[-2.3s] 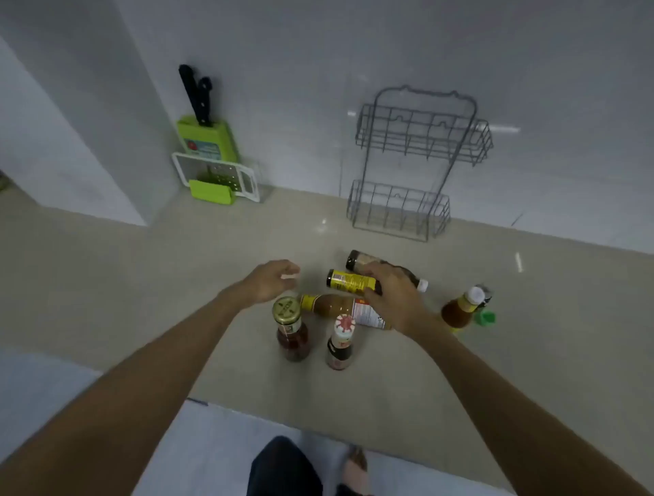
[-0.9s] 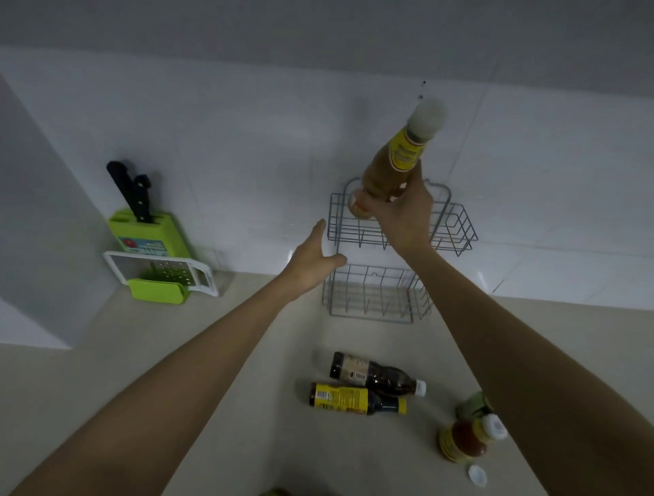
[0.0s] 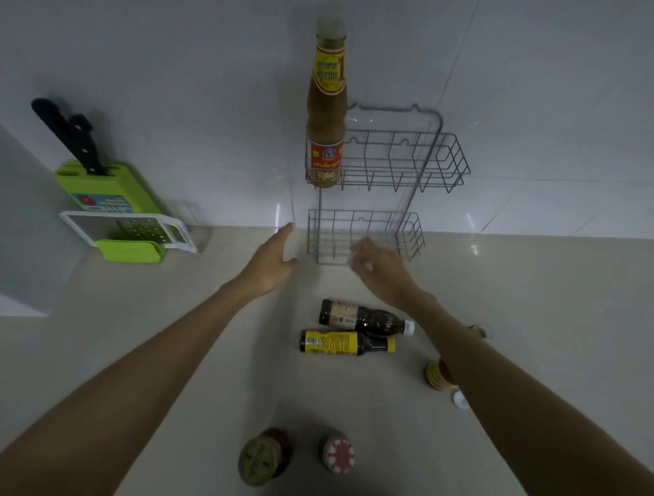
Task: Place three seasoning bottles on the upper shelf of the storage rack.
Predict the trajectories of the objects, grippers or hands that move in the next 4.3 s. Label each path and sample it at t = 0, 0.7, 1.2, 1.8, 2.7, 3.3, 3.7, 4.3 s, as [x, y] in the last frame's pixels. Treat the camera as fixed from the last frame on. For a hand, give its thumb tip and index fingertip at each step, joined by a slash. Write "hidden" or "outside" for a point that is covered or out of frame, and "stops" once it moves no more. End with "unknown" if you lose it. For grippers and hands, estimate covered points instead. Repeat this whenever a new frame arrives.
dark sauce bottle with white cap: [365, 318] [360, 295] [378, 210] [385, 104] [365, 127] stops
Maggi bottle with yellow label and cap: [345, 343] [345, 343] [345, 343] [345, 343] [345, 343] [347, 254] [423, 152] [399, 134]
left hand: [300, 259]/[290, 221] [332, 320]/[332, 286] [362, 276]/[361, 246] [347, 180]/[303, 121] [309, 258]/[286, 218] [342, 298]/[330, 279] [347, 231]/[301, 168] [355, 196]/[313, 133]
right hand: [351, 261]/[353, 249] [366, 307]/[357, 283] [391, 216]/[376, 193] [353, 103]/[400, 81] [345, 325]/[342, 289] [372, 262]/[379, 217] [407, 176]/[436, 144] [386, 161]/[408, 130]

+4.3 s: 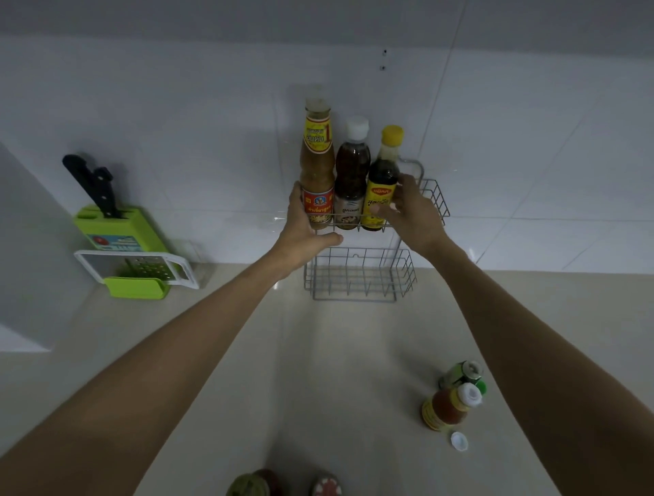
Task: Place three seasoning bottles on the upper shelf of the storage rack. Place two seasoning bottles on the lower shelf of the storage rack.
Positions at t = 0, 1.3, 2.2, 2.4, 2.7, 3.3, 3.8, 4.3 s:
red sauce bottle with gold lid: [253, 485] outside [309, 337] [324, 308] [343, 273] [326, 258] [317, 261] [317, 262]
left hand: [344, 237]/[306, 182] outside/[253, 489] [320, 407]/[318, 341] [336, 368]/[313, 320] [308, 322]/[292, 277] [313, 305]/[307, 277] [314, 309]/[307, 275] [283, 437]/[314, 387]
right hand: [371, 206]/[391, 178] [238, 459]/[200, 427] [306, 272]/[331, 275] [308, 302]/[323, 282] [324, 289]/[335, 269] [315, 267]/[323, 254] [304, 262]/[319, 251] [319, 389]/[318, 390]

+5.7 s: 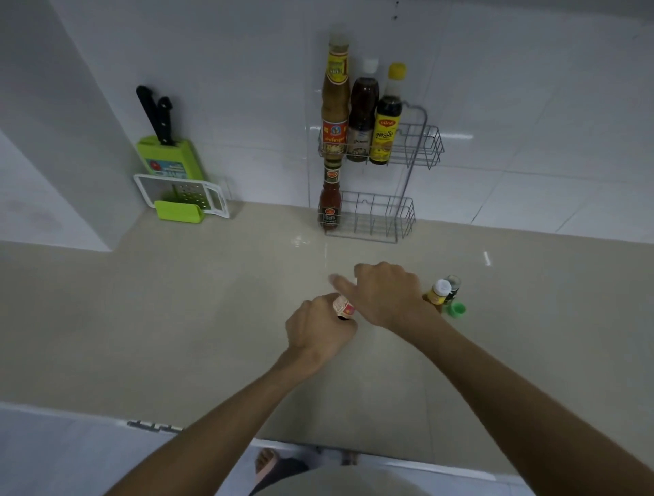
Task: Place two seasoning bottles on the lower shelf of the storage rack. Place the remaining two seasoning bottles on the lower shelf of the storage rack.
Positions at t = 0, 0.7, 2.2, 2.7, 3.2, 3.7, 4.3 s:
small dark bottle with red and white cap: [342, 311] [366, 207] [352, 200] stops
orange chili sauce bottle with yellow label: [435, 297] [435, 297] [435, 297] [433, 310] [443, 322] [427, 304] [411, 276]
white bottle cap: [430, 337] [430, 337] [439, 338] [454, 269] hidden hidden hidden
left hand: [346, 318]/[343, 318] [349, 260]/[337, 225] [430, 321]/[422, 286] [438, 332]/[436, 314] [454, 336]/[465, 338] [434, 327]/[418, 307] [422, 296]/[405, 278]
right hand: [340, 280]/[356, 274] [354, 212]/[363, 206] [439, 343]/[438, 330] [460, 266]/[454, 268] [462, 255]/[473, 271] [456, 266]/[455, 269] [436, 247]/[434, 235]

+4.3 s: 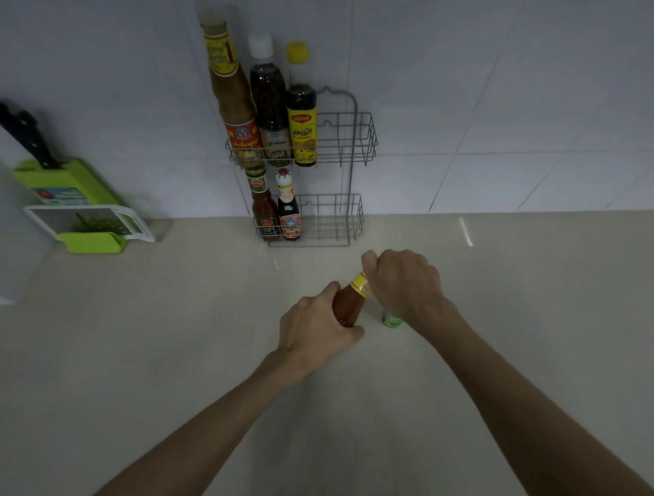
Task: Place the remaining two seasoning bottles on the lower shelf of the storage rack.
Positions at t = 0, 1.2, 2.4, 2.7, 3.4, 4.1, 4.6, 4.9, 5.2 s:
orange chili sauce bottle with yellow label: [343, 311] [317, 195] [311, 208] stops
small dark bottle with green label: hidden hidden [398, 305] [398, 299] [363, 318] [352, 294] [341, 257] [348, 210] [338, 201]
white bottle cap: hidden [325, 174] [309, 179] stops
green bottle cap: hidden hidden [426, 304] [409, 270] [392, 297] [378, 271] [364, 238] [368, 196] [347, 191]
left hand: [360, 330]/[340, 309] [277, 231]/[245, 199] [411, 321]/[406, 302] [407, 315]/[408, 301] [372, 343]/[374, 329] [359, 324]/[351, 283] [335, 285]/[322, 259] [311, 269]/[282, 229] [288, 231]/[240, 210]
right hand: [373, 267]/[372, 251] [303, 198]/[317, 186] [418, 304]/[426, 295] [418, 267]/[406, 259] [378, 278]/[398, 285] [370, 249]/[393, 270] [317, 252]/[344, 248] [340, 218]/[358, 200] [334, 211]/[341, 193]

